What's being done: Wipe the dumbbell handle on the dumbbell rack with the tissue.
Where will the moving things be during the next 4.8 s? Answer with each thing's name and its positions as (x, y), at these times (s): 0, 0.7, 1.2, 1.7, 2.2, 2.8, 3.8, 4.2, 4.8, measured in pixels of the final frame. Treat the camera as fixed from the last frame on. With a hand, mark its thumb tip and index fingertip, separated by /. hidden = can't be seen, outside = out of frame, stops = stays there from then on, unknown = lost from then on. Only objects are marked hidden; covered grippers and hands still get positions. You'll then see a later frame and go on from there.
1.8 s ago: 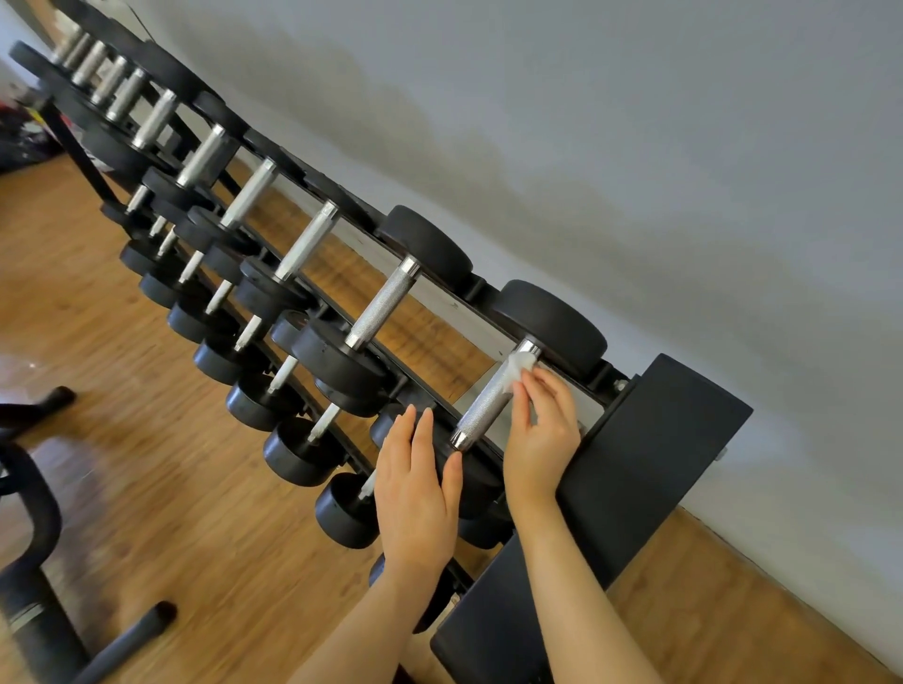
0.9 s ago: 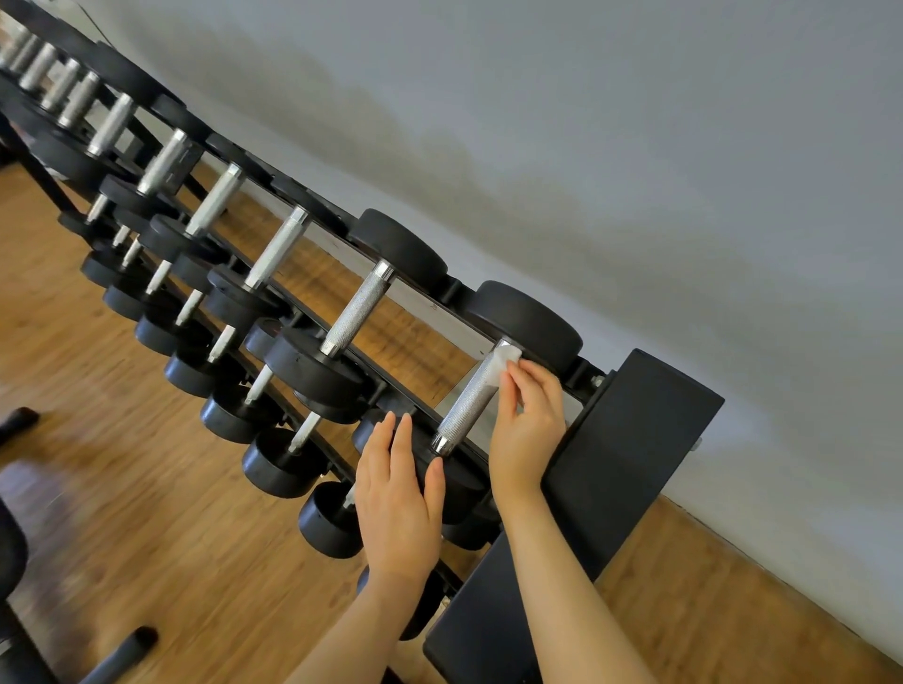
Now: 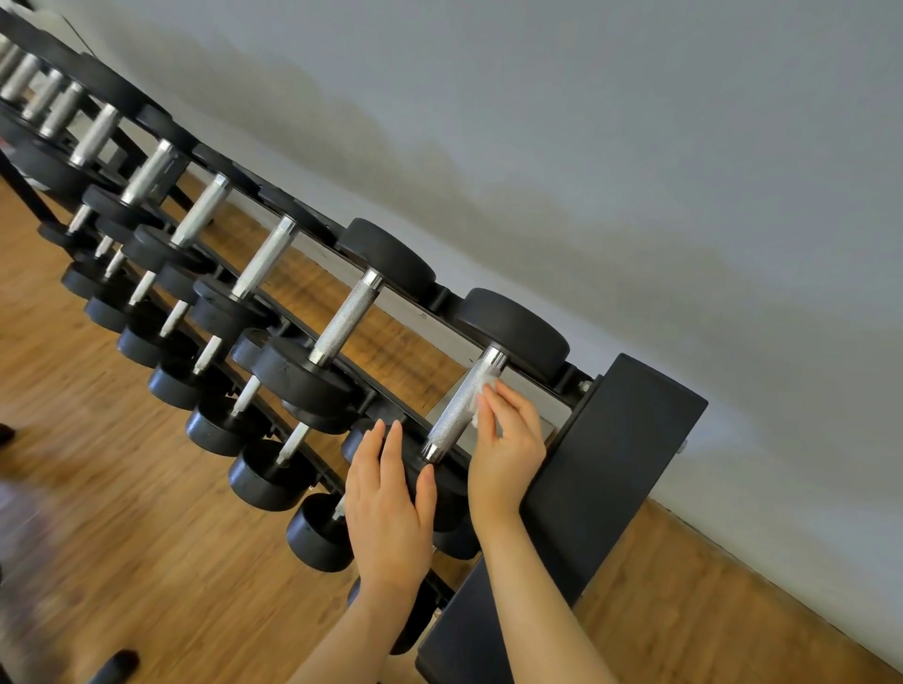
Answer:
small white tissue: (484, 391) (486, 384) (466, 414) (457, 403) (460, 397) (449, 412) (437, 428) (431, 434) (425, 445)
left hand: (424, 462)/(393, 425) (425, 463)/(392, 425) (425, 464)/(392, 426) (424, 464)/(392, 425) (424, 465)/(393, 428) (426, 463)/(398, 427) (426, 486)/(394, 437) (427, 487)/(382, 438) (428, 490)/(383, 441)
right hand: (481, 400)/(485, 382) (489, 387)/(493, 372) (466, 417)/(466, 401) (458, 412)/(458, 397) (460, 416)/(459, 391) (462, 426)/(448, 404) (449, 437)/(439, 424) (462, 451)/(434, 428) (456, 470)/(426, 436)

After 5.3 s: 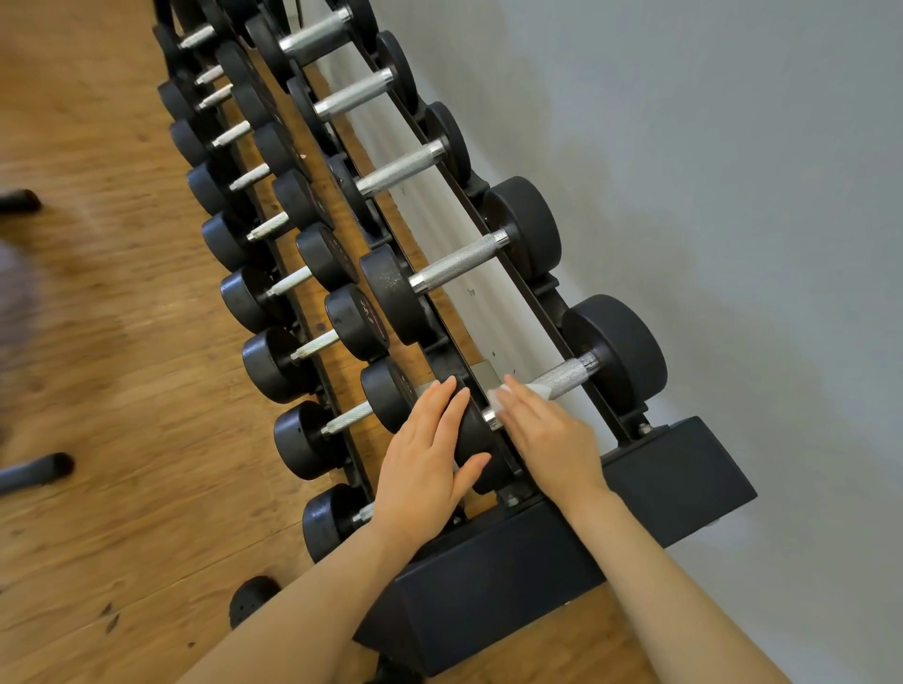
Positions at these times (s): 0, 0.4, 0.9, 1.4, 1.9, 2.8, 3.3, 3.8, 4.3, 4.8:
small white tissue: (497, 399) (520, 400) (530, 401) (512, 401) (519, 402) (510, 415) (543, 403) (539, 404) (528, 414) (513, 411)
left hand: (483, 452)/(461, 386) (481, 454)/(459, 387) (480, 453)/(460, 387) (480, 452)/(459, 387) (479, 450)/(460, 386) (477, 449)/(460, 386) (479, 449)/(457, 385) (477, 447)/(455, 385) (468, 441)/(454, 383) (407, 400)/(413, 354)
right hand: (504, 424)/(503, 391) (503, 428)/(508, 391) (514, 412)/(527, 383) (511, 418)/(516, 403) (517, 418)/(521, 406) (511, 422)/(510, 409) (540, 411)/(545, 397) (533, 412)/(539, 397) (524, 419)/(523, 409) (505, 424)/(510, 412)

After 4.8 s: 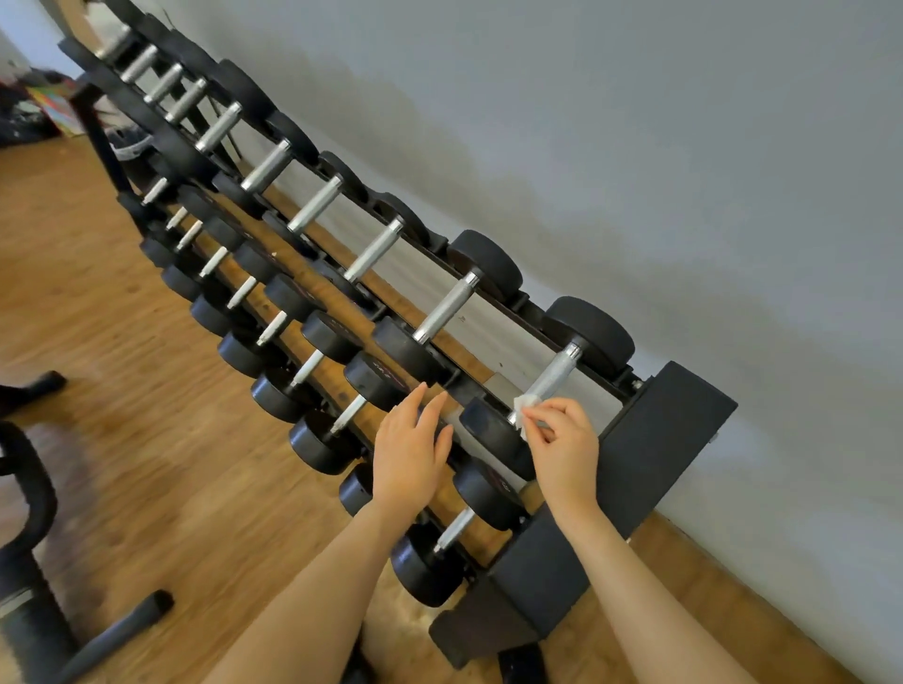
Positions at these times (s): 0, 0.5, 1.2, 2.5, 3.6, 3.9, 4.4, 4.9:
small white tissue: (526, 408) (449, 460) (422, 524) (466, 504) (472, 514) (472, 511) (466, 508) (470, 503)
left hand: (446, 428)/(439, 392) (370, 443)/(379, 414) (377, 483)/(387, 455) (427, 456)/(437, 435) stops
right hand: (524, 420)/(525, 409) (446, 479)/(454, 462) (417, 535)/(425, 521) (464, 509)/(471, 504) (470, 520)/(474, 511) (468, 521)/(475, 509) (465, 511)/(464, 506) (466, 526)/(471, 503)

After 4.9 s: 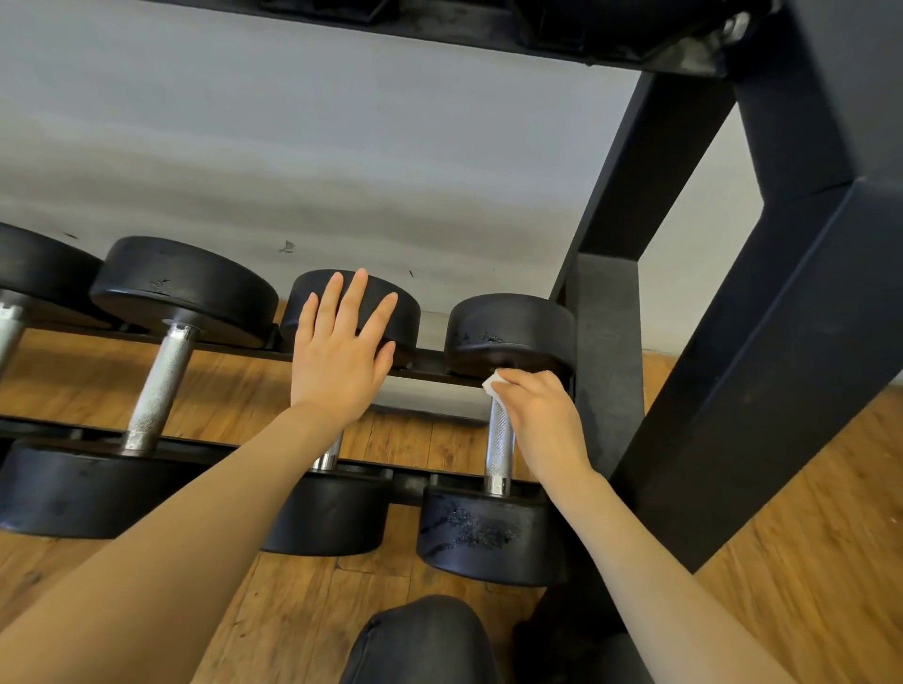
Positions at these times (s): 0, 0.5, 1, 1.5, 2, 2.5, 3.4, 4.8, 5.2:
small white tissue: (494, 385) (491, 389) (484, 400) (486, 394) (484, 402) (481, 420) (483, 430) (500, 428) (500, 426)
right hand: (509, 426)/(496, 384) (502, 406)/(490, 384) (491, 409)/(483, 392) (498, 405)/(484, 376) (491, 400)/(485, 381) (489, 425)/(480, 417) (485, 438)/(484, 430) (507, 436)/(505, 428) (504, 433)/(497, 424)

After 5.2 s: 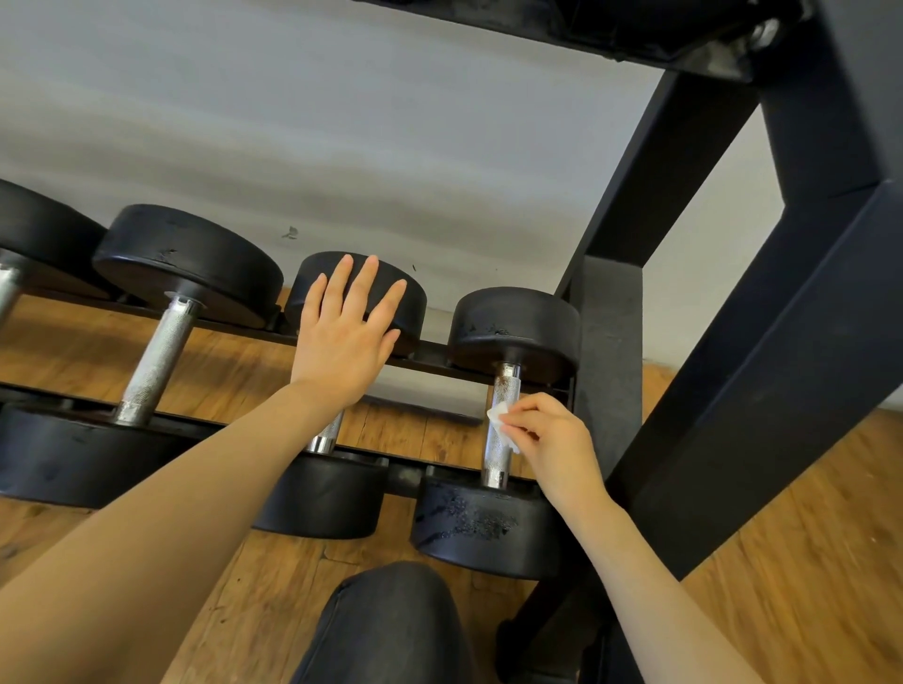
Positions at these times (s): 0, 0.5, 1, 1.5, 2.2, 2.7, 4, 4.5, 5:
small white tissue: (501, 420) (511, 415) (515, 417) (510, 413) (512, 416) (511, 410) (506, 413) (502, 437) (501, 449)
right hand: (504, 427)/(497, 418) (510, 409)/(506, 402) (519, 422)/(513, 405) (509, 426)/(508, 415) (514, 421)/(517, 405) (511, 417)/(507, 408) (506, 415)/(501, 406) (500, 437)/(498, 431) (496, 447)/(492, 439)

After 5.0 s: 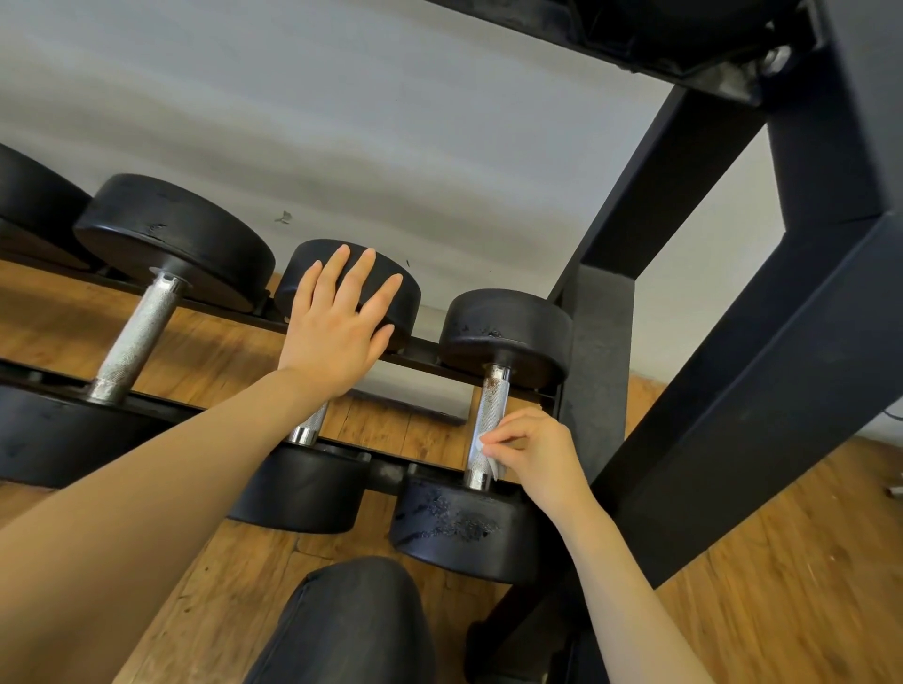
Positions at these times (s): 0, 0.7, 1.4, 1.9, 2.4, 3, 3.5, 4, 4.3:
small white tissue: (487, 451) (486, 466) (488, 466) (474, 466) (477, 472) (480, 453) (472, 439) (495, 320) (466, 327)
left hand: (389, 321)/(386, 275) (375, 402)/(359, 370) (340, 455)/(321, 444) (342, 456)/(321, 445) (342, 459)/(322, 447) (343, 458)/(323, 443) (343, 458)/(321, 449) stops
right hand: (482, 449)/(478, 440) (477, 461)/(474, 454) (476, 457)/(472, 449) (469, 463)/(456, 447) (478, 474)/(465, 460) (477, 440)/(467, 433) (476, 440)/(464, 431) (498, 322)/(499, 317) (473, 338)/(473, 325)

